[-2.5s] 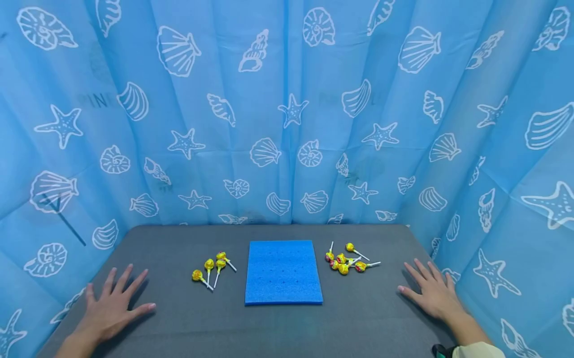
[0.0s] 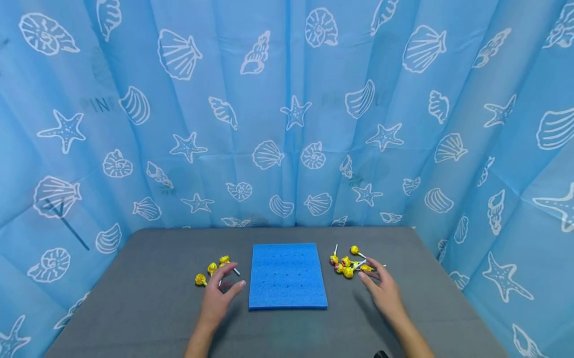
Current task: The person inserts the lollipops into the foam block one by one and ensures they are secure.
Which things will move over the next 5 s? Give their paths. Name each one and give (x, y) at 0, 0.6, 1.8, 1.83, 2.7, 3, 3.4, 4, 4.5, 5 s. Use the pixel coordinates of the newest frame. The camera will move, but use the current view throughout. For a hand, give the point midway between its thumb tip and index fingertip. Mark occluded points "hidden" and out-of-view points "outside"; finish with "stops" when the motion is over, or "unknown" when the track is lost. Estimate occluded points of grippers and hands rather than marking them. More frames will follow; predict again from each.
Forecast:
yellow lollipop: (348, 272) (348, 272) (347, 273) (347, 273) (349, 270) (348, 257) (341, 247) (328, 234) (321, 229) (318, 229)
left hand: (245, 272) (254, 276) (260, 290) stops
right hand: (368, 265) (353, 263) (349, 274) (349, 274) (352, 270) (350, 258) (343, 247) (330, 235) (324, 229) (319, 228)

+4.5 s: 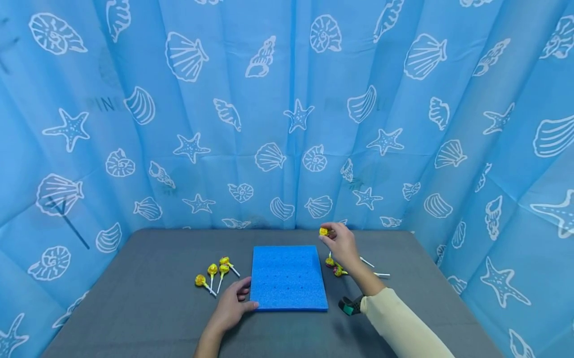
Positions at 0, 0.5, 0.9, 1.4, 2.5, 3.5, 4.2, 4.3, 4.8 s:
yellow lollipop: (323, 232) (320, 232) (315, 233) (313, 235) (306, 241) (306, 245) stops
right hand: (326, 232) (321, 231) (317, 232) (317, 233) (311, 240) (310, 245) (319, 252) (321, 253) (331, 256)

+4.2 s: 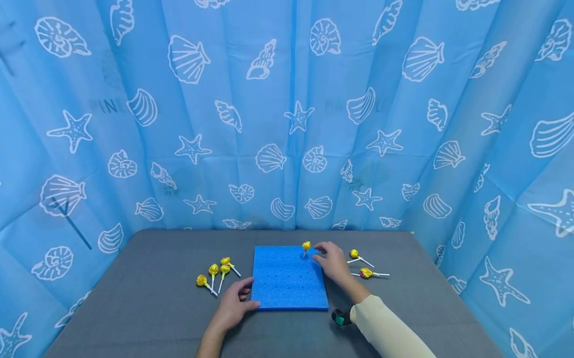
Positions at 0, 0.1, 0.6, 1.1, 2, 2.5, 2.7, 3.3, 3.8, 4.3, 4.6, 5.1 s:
yellow lollipop: hidden hidden hidden hidden (342, 264) (342, 264) (342, 263) (340, 257) (334, 251) (327, 241) (322, 236) (313, 232)
right hand: (319, 252) (321, 253) (331, 256) (337, 260) (344, 261) (344, 261) (344, 260) (340, 254) (336, 252) (330, 240) (324, 234) (316, 229)

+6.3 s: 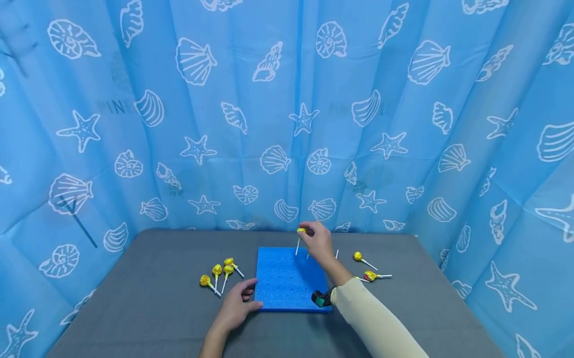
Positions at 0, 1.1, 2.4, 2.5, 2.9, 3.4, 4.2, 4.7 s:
yellow lollipop: (301, 232) (300, 238) (302, 244) stops
right hand: (304, 229) (303, 236) (304, 242) (304, 242) (304, 244) (304, 246) (307, 242) (319, 244)

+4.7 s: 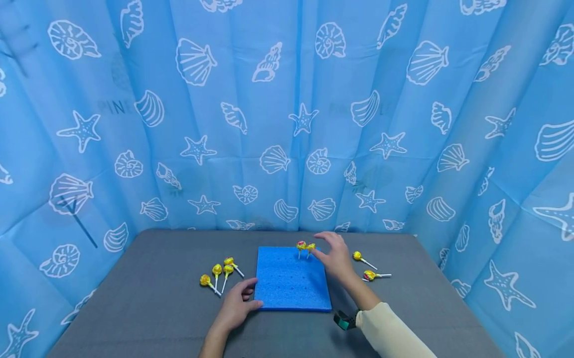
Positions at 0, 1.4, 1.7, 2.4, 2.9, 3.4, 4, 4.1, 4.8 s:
yellow and red lollipop: (336, 262) (336, 262) (336, 262) (335, 267) (336, 267) (336, 263) (329, 260) (327, 259) (318, 259)
right hand: (318, 244) (333, 264) (333, 266) (332, 268) (334, 267) (334, 263) (328, 258) (326, 258) (319, 259)

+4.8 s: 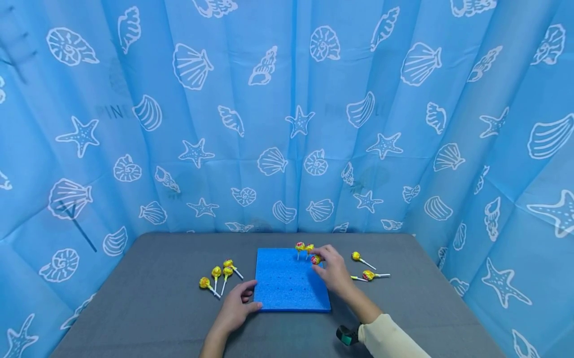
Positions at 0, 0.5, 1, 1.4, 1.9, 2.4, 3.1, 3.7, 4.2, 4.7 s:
yellow and red lollipop: (316, 260) (312, 262) (311, 260) (309, 259) (303, 252) (296, 248) (289, 247) stops
right hand: (317, 260) (313, 263) (313, 261) (311, 258) (306, 252) (299, 248) (292, 246) (290, 245) stops

